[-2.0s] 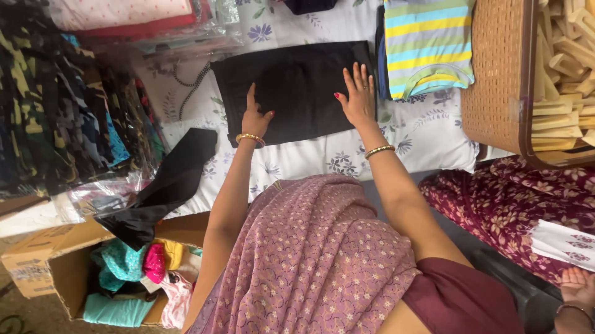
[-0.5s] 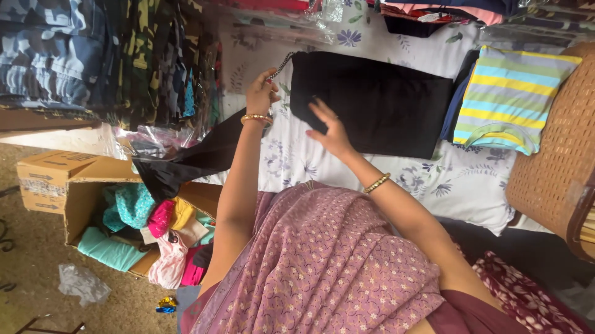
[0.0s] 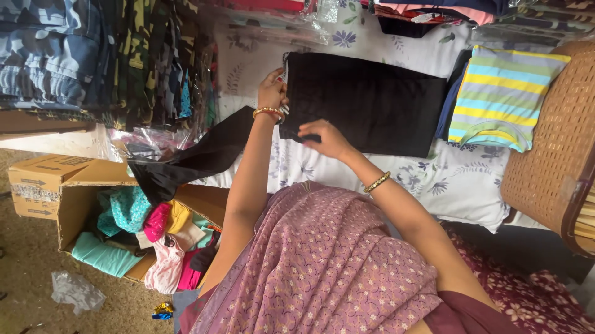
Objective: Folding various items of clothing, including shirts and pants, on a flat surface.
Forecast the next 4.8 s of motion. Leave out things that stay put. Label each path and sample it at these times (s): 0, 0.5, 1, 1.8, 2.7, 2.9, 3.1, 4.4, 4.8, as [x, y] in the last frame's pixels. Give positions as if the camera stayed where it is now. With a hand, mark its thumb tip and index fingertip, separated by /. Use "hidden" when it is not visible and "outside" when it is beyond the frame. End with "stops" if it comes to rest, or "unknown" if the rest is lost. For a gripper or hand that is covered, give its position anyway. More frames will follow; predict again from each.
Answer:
black drawstring pants (larger): [363, 104] [364, 109] [367, 109] [366, 108] [366, 107] [367, 109] [368, 108] [324, 103] [328, 103]
left hand: [280, 82]/[281, 67] [268, 88]/[270, 76] [282, 87]/[288, 77] [286, 98]/[286, 88] [288, 89]/[292, 87] [298, 74]/[295, 69] [302, 86]/[296, 62] [302, 94]/[293, 70] [320, 90]/[324, 67]
right hand: [305, 147]/[299, 134] [304, 96]/[299, 71] [315, 96]/[310, 73] [306, 113]/[293, 101] [312, 133]/[299, 107] [310, 141]/[297, 120] [328, 135]/[321, 123] [331, 143]/[334, 123] [339, 128]/[348, 103]

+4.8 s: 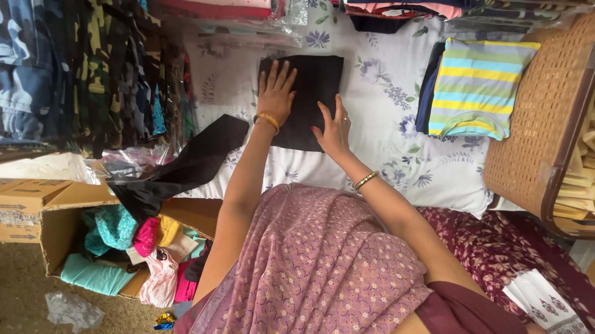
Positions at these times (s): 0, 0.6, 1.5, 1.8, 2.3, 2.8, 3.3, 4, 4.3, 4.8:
black drawstring pants (larger): [302, 102] [301, 103] [322, 109] [310, 107] [321, 121] [304, 97] outside outside hidden hidden
black drawstring pants (smaller): [184, 170] [184, 170] [184, 170] [184, 170] [184, 170] [184, 170] [184, 170] [168, 179] [191, 178] [224, 150]
left hand: [290, 90]/[291, 67] [276, 74]/[267, 59] [306, 135]/[295, 125] [289, 127]/[284, 117] [294, 133]/[287, 120] [266, 122]/[256, 89] outside [215, 156]/[198, 134] [235, 150]/[225, 140] [187, 204]/[201, 176]
right hand: [313, 128]/[319, 103] [325, 130]/[339, 103] [343, 146]/[349, 138] [350, 120]/[357, 107] [349, 145]/[358, 131] [333, 127]/[336, 108] [258, 12]/outside [320, 149]/[315, 132] [317, 162]/[314, 142] [346, 146]/[342, 143]

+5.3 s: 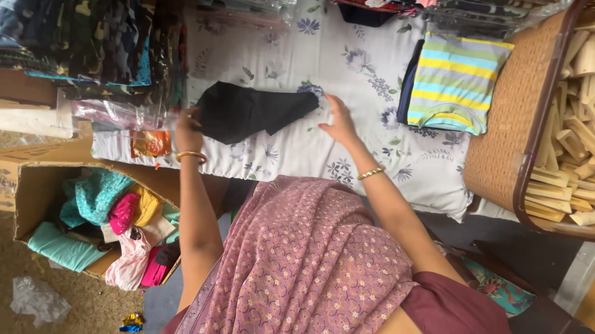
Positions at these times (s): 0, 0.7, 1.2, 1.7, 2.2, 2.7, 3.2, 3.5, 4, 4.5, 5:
black drawstring pants (smaller): [249, 111] [299, 77] [299, 87] [295, 101] [304, 99] [299, 97] [295, 95] [318, 100] [315, 100] [343, 102] [349, 101]
left hand: [189, 124]/[197, 110] [166, 66]/[170, 63] [224, 95]/[203, 89] [211, 100]/[191, 78] [298, 111]/[301, 86] [238, 84]/[227, 61] [220, 85]/[198, 72] [291, 104]/[279, 84] [260, 98]/[245, 82] [362, 117]/[356, 93] [334, 104]/[325, 81]
right hand: [320, 122]/[328, 92] [406, 96]/[407, 94] [373, 111]/[388, 96] [378, 126]/[387, 109] [342, 108]/[351, 83] [354, 104]/[365, 81] [354, 110]/[360, 91] [329, 129]/[332, 112] [326, 131]/[327, 118] [391, 120]/[381, 115] [370, 122]/[380, 115]

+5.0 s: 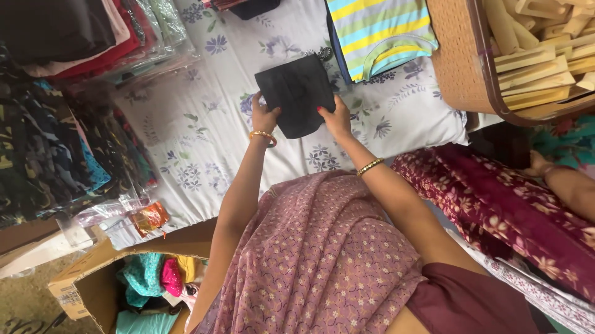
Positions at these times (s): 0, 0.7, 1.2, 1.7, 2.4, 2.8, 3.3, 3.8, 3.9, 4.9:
black drawstring pants (smaller): [297, 95] [298, 116] [300, 115] [298, 113] [297, 115] [297, 119] [298, 116] [283, 105] stops
left hand: [278, 109]/[259, 92] [277, 110]/[276, 102] [285, 95]/[282, 83] [278, 98]/[271, 89] [271, 91]/[270, 99] [283, 92]/[269, 77] [273, 113]/[271, 101] [277, 153]/[279, 128] [277, 152]/[278, 130] [277, 138]/[275, 135]
right hand: [320, 107]/[326, 94] [319, 103]/[319, 88] [319, 98]/[326, 93] [314, 92]/[317, 77] [293, 90]/[295, 80] [314, 104]/[320, 83] [309, 106]/[305, 90] [324, 133]/[304, 122] [326, 135]/[306, 123] [277, 132]/[269, 128]

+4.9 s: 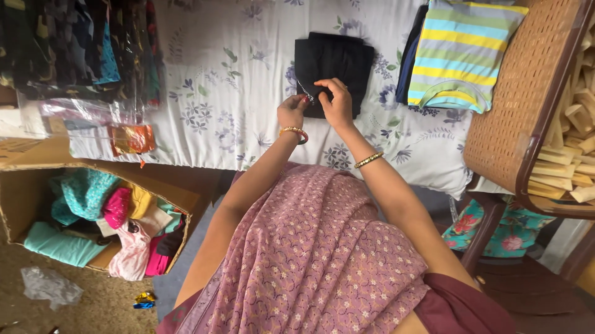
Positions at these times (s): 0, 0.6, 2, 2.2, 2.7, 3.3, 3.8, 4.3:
left hand: [306, 99]/[304, 95] [303, 95]/[299, 79] [314, 68]/[315, 48] [314, 67]/[317, 52] [288, 110]/[306, 102] [324, 77]/[324, 46] [322, 76]/[321, 45] [314, 65]/[292, 36]
right hand: [321, 92]/[316, 84] [324, 117]/[323, 98] [351, 71]/[354, 54] [355, 73]/[357, 57] [355, 121]/[343, 105] [332, 92]/[343, 65] [336, 91]/[351, 67] [337, 89]/[351, 65]

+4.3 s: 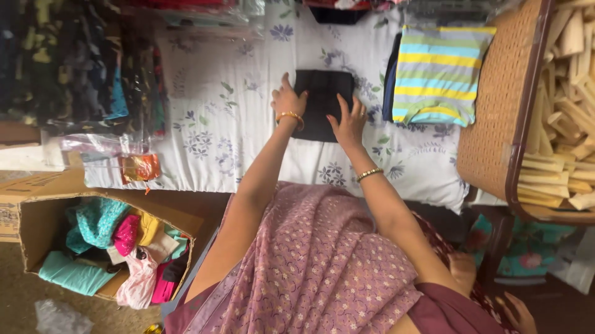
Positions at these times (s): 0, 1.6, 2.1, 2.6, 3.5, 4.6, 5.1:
black drawstring pants (smaller): [322, 104] outside outside stops
right hand: [327, 115]/[339, 92] outside outside [299, 145]/[301, 123] [255, 143]/[243, 115] [232, 134]/[221, 103] [234, 127]/[223, 97]

